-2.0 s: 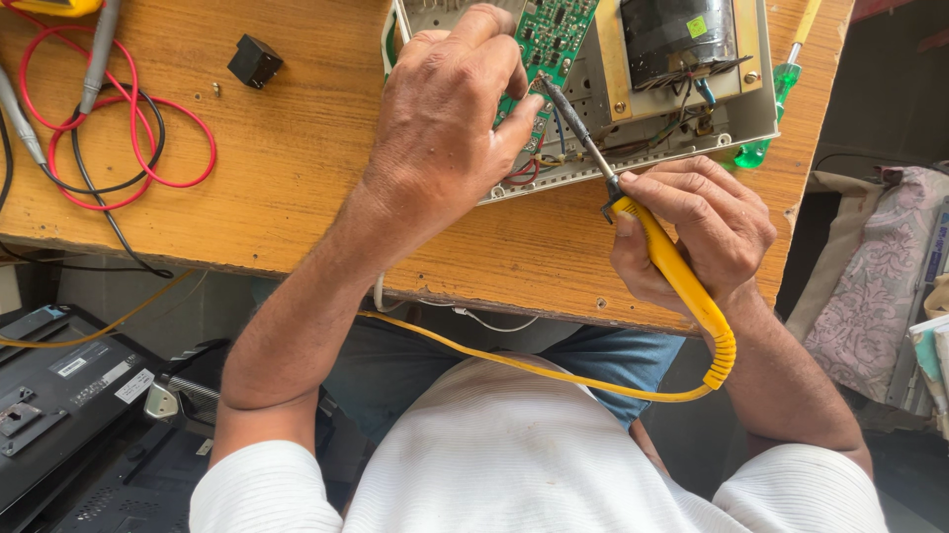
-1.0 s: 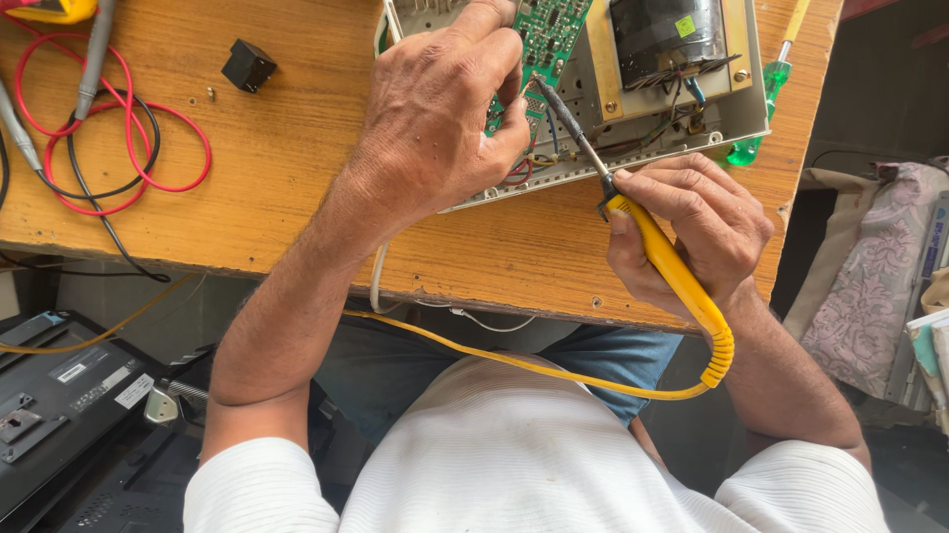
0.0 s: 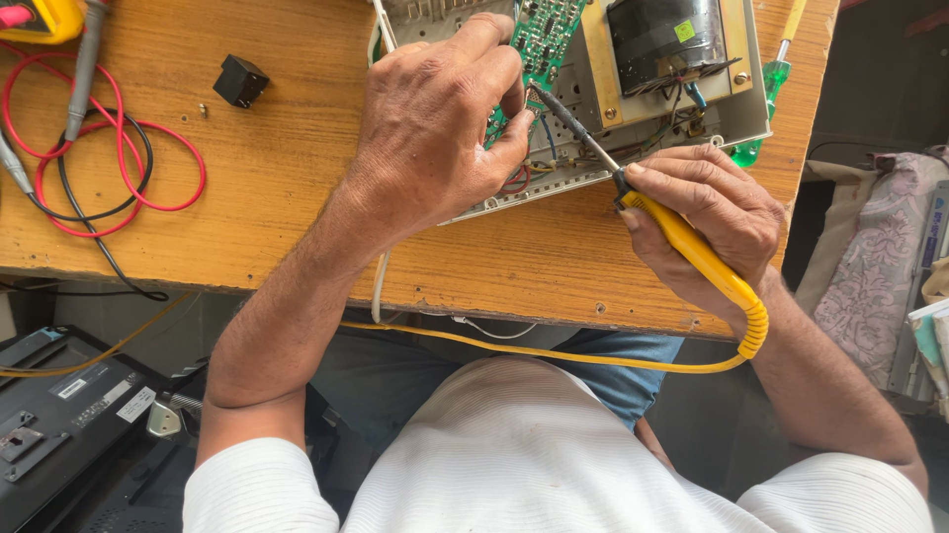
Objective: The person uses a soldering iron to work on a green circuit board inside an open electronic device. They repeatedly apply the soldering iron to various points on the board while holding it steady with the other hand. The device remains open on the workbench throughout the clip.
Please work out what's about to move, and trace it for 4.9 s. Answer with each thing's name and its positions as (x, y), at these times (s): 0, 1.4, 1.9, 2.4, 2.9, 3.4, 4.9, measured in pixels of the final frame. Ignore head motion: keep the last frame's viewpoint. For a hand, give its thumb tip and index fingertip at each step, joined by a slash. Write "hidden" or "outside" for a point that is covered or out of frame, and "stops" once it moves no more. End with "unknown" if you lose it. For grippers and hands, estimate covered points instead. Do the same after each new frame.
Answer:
left hand: (520, 117)/(499, 112) (511, 106)/(489, 99) (512, 109)/(493, 103) (513, 110)/(494, 103) (508, 112)/(488, 106) (512, 106)/(492, 99) (524, 86)/(493, 90)
right hand: (624, 202)/(634, 174) (624, 198)/(635, 169) (626, 200)/(635, 176) (626, 199)/(637, 174) (626, 199)/(635, 177) (643, 203)/(651, 183) (619, 192)/(632, 167)

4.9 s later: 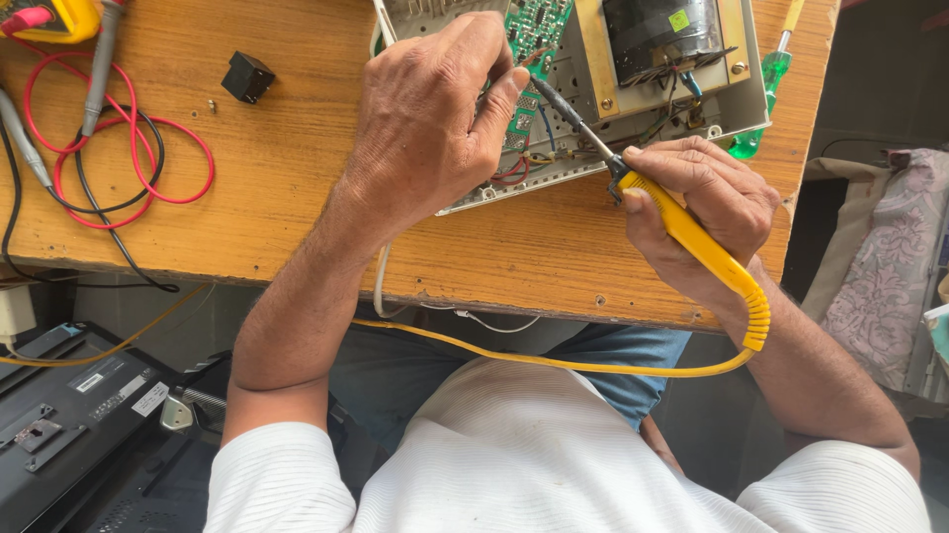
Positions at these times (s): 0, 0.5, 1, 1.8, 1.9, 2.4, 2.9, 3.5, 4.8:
yellow soldering iron: (666, 207) (658, 204) (673, 203) (690, 194) (686, 196) (648, 222) (651, 219) (641, 221) (672, 201)
green circuit board: (529, 53) (526, 53) (531, 53) (527, 52) (527, 51) (527, 51) (526, 52) (525, 51) (537, 33)
left hand: (522, 78)/(491, 82) (520, 55)/(487, 81) (511, 73)/(494, 82) (513, 88)/(482, 103) (509, 89)/(482, 103) (499, 89)/(481, 98) (505, 86)/(481, 99) (506, 87)/(479, 105) (518, 67)/(489, 82)
right hand: (619, 184)/(631, 158) (614, 186)/(626, 157) (629, 183)/(640, 159) (651, 164)/(644, 147) (647, 168)/(642, 154) (609, 198)/(622, 176) (610, 195)/(622, 173) (604, 197)/(612, 175) (650, 138)/(634, 144)

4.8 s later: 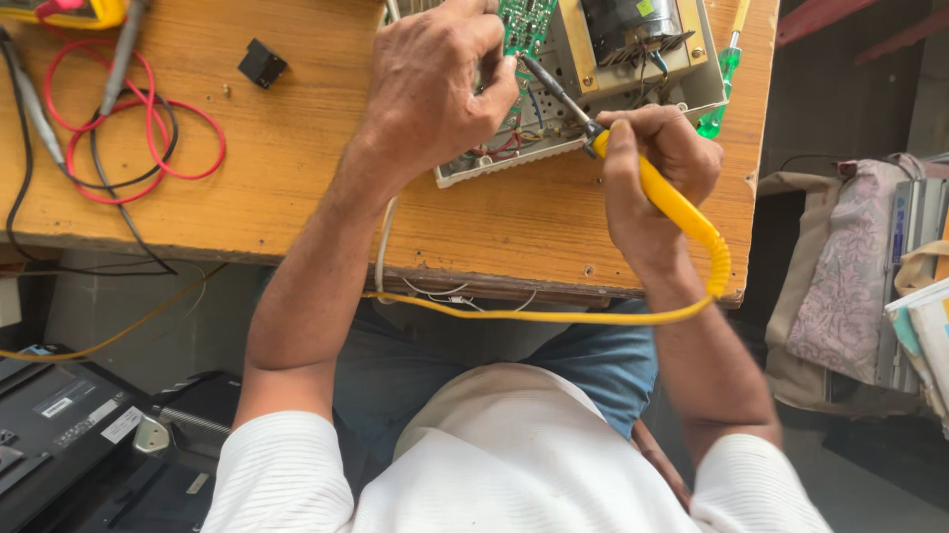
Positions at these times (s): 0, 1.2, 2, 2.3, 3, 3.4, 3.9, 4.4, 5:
yellow soldering iron: (647, 175) (664, 94) (667, 132) (666, 142) (660, 123) (658, 85) (657, 53) (684, 70) (686, 73)
green circuit board: (523, 30) (507, 78) (520, 27) (520, 28) (516, 38) (511, 21) outside outside outside
left hand: (507, 60)/(481, 73) (475, 64)/(474, 71) (498, 84)/(477, 86) (500, 85)/(476, 92) (491, 40)/(477, 46) (491, 7)/(475, 14) outside outside/(467, 10) (485, 1)/(474, 9)
right hand: (624, 120)/(611, 125) (630, 51)/(628, 90) (650, 60)/(623, 110) (648, 76)/(620, 118) (656, 56)/(619, 101) (648, 25)/(627, 70) outside/(628, 29) (673, 3)/(642, 36) (668, 5)/(636, 41)

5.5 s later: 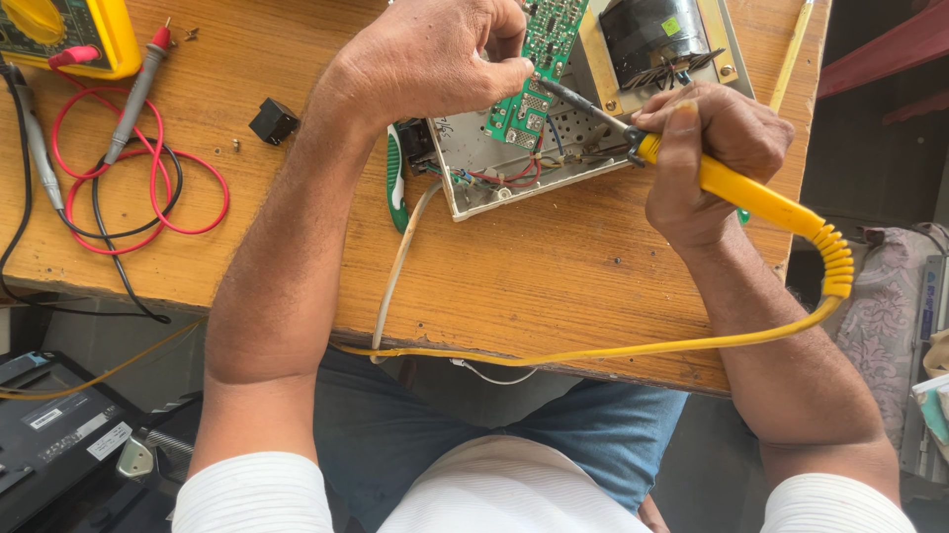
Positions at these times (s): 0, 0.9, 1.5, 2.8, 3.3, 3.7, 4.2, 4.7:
yellow soldering iron: (698, 169) (696, 173) (686, 191) (678, 199) (676, 200) (676, 199) (676, 201) (670, 204)
right hand: (684, 103)/(659, 127) (676, 106)/(655, 129) (665, 120)/(659, 148) (652, 130)/(655, 157) (654, 131)/(657, 160) (653, 132)/(658, 160) (650, 131)/(655, 160) (644, 134)/(652, 164)

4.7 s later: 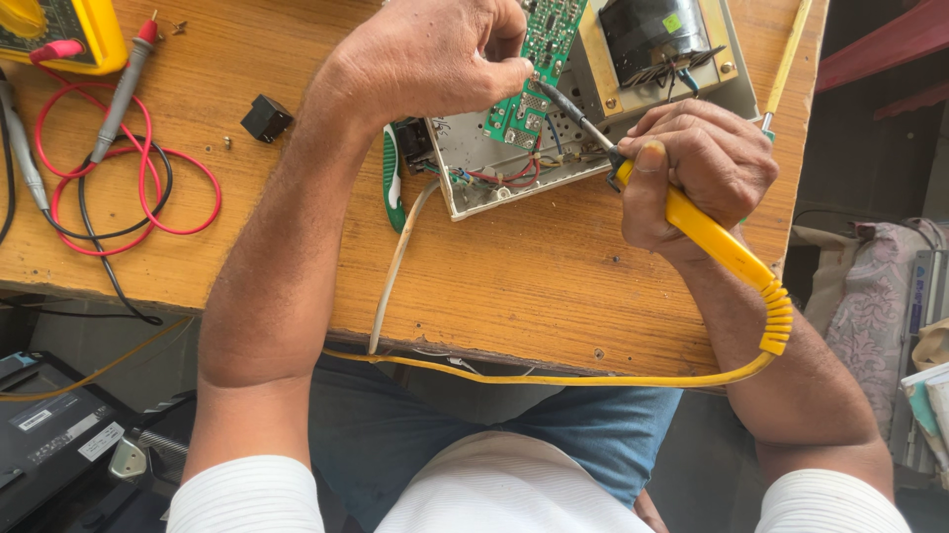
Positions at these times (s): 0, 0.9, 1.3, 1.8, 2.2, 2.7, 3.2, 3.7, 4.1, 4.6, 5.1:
yellow soldering iron: (669, 203) (657, 200) (658, 197) (663, 199) (661, 199) (661, 203) (661, 201) (635, 217) (628, 222) (647, 217) (644, 214)
right hand: (644, 133)/(651, 163) (634, 128)/(635, 153) (632, 127)/(636, 157) (639, 128)/(646, 154) (638, 127)/(642, 158) (633, 133)/(640, 162) (632, 130)/(639, 161) (619, 152)/(615, 165) (611, 154)/(616, 179) (627, 152)/(624, 168) (625, 151)/(622, 168)

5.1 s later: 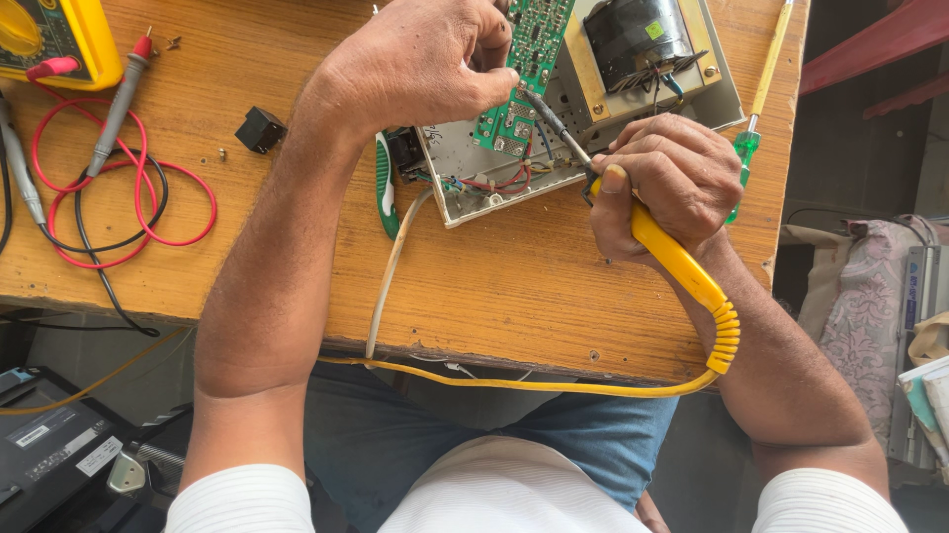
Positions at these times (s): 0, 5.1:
yellow soldering iron: (635, 218) (653, 228)
right hand: (614, 156)/(612, 172) (621, 161)/(634, 181)

